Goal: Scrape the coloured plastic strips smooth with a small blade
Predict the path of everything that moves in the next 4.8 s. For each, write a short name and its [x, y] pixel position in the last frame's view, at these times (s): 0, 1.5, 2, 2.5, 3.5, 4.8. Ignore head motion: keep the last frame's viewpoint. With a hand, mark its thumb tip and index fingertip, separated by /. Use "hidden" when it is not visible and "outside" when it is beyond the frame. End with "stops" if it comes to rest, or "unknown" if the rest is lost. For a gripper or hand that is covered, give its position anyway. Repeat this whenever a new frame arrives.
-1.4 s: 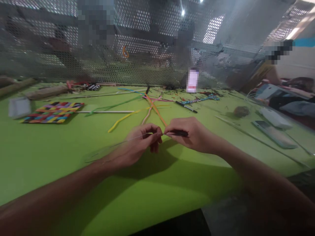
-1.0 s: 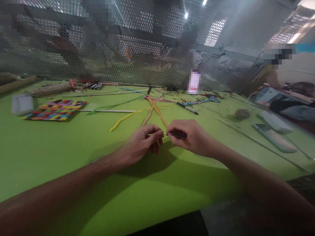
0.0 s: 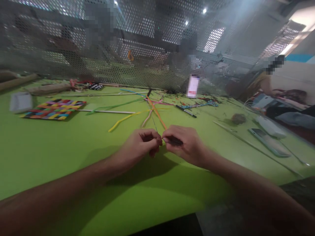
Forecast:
orange utility knife: [176, 141] [232, 109] [252, 125] [291, 157] [183, 116] [186, 115]
thin green plastic strip: [156, 128] [166, 168] hidden hidden hidden hidden
left hand: [162, 144]/[160, 147] [162, 181]/[150, 181] [172, 162]/[156, 171] [174, 161]/[163, 169] [138, 116]/[134, 123] [120, 98]/[116, 94]
right hand: [165, 142]/[166, 143] [221, 101]/[224, 107] unknown

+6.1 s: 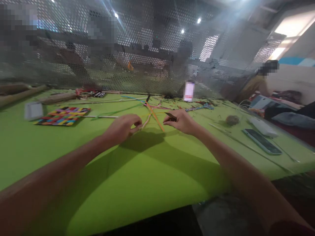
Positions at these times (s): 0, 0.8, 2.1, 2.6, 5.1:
orange utility knife: [176, 120] [181, 114] [182, 122] [179, 123] [192, 127]
left hand: [142, 126]/[141, 128] [135, 123]/[133, 125] [121, 112]/[129, 104] [112, 112]/[118, 110] unknown
right hand: [164, 123]/[164, 125] [170, 115]/[170, 116] [175, 124]/[172, 121] [175, 120]/[172, 116] [164, 118]/[161, 117]

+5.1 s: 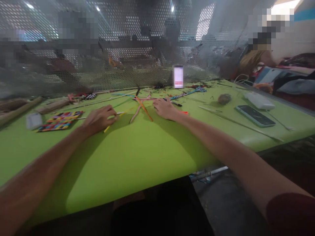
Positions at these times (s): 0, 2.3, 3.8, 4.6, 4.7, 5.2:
yellow plastic strip: [112, 122] hidden hidden [122, 112] [122, 112] [116, 115]
right hand: [154, 108]/[153, 107] [159, 107]/[155, 100] [160, 106]/[155, 98] stops

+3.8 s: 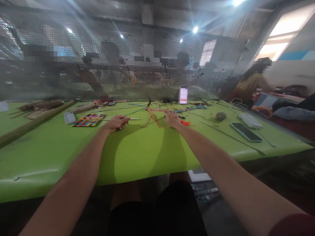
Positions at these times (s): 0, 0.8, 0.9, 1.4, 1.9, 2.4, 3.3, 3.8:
orange utility knife: [182, 123] [182, 123] [182, 123] [182, 123] [182, 123] [182, 123] [165, 113] [160, 132]
yellow plastic strip: hidden [137, 119] [137, 119] [132, 120] [134, 119] [135, 119] [149, 118] [151, 122]
left hand: [132, 119]/[127, 124] [133, 121]/[133, 122] [133, 120]/[133, 121] [132, 123]/[133, 121] [133, 124]/[134, 122] [135, 122]/[133, 124] [148, 114]/[144, 124] [157, 128]/[156, 131]
right hand: [166, 117]/[162, 111] [167, 117]/[164, 110] [167, 117]/[164, 110] [167, 117]/[164, 111] [168, 117]/[165, 109] [170, 115]/[166, 110] [159, 114]/[160, 114] [159, 135]/[160, 135]

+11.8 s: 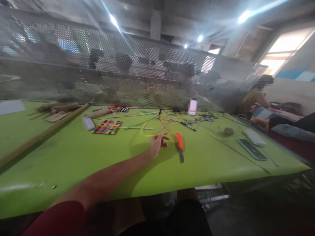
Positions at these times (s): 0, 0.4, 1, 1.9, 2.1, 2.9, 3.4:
orange utility knife: [180, 146] [180, 146] [183, 130] [177, 144] [179, 144] [176, 148] [176, 147]
yellow plastic strip: [145, 134] [150, 136] [153, 133] [158, 134] [158, 137] [163, 140] [163, 140]
left hand: [165, 133]/[169, 134] [171, 137]/[172, 140] [174, 141]/[173, 148] [173, 145]/[173, 148] [174, 145]/[173, 146] [173, 146]/[171, 152] [173, 147]/[172, 151]

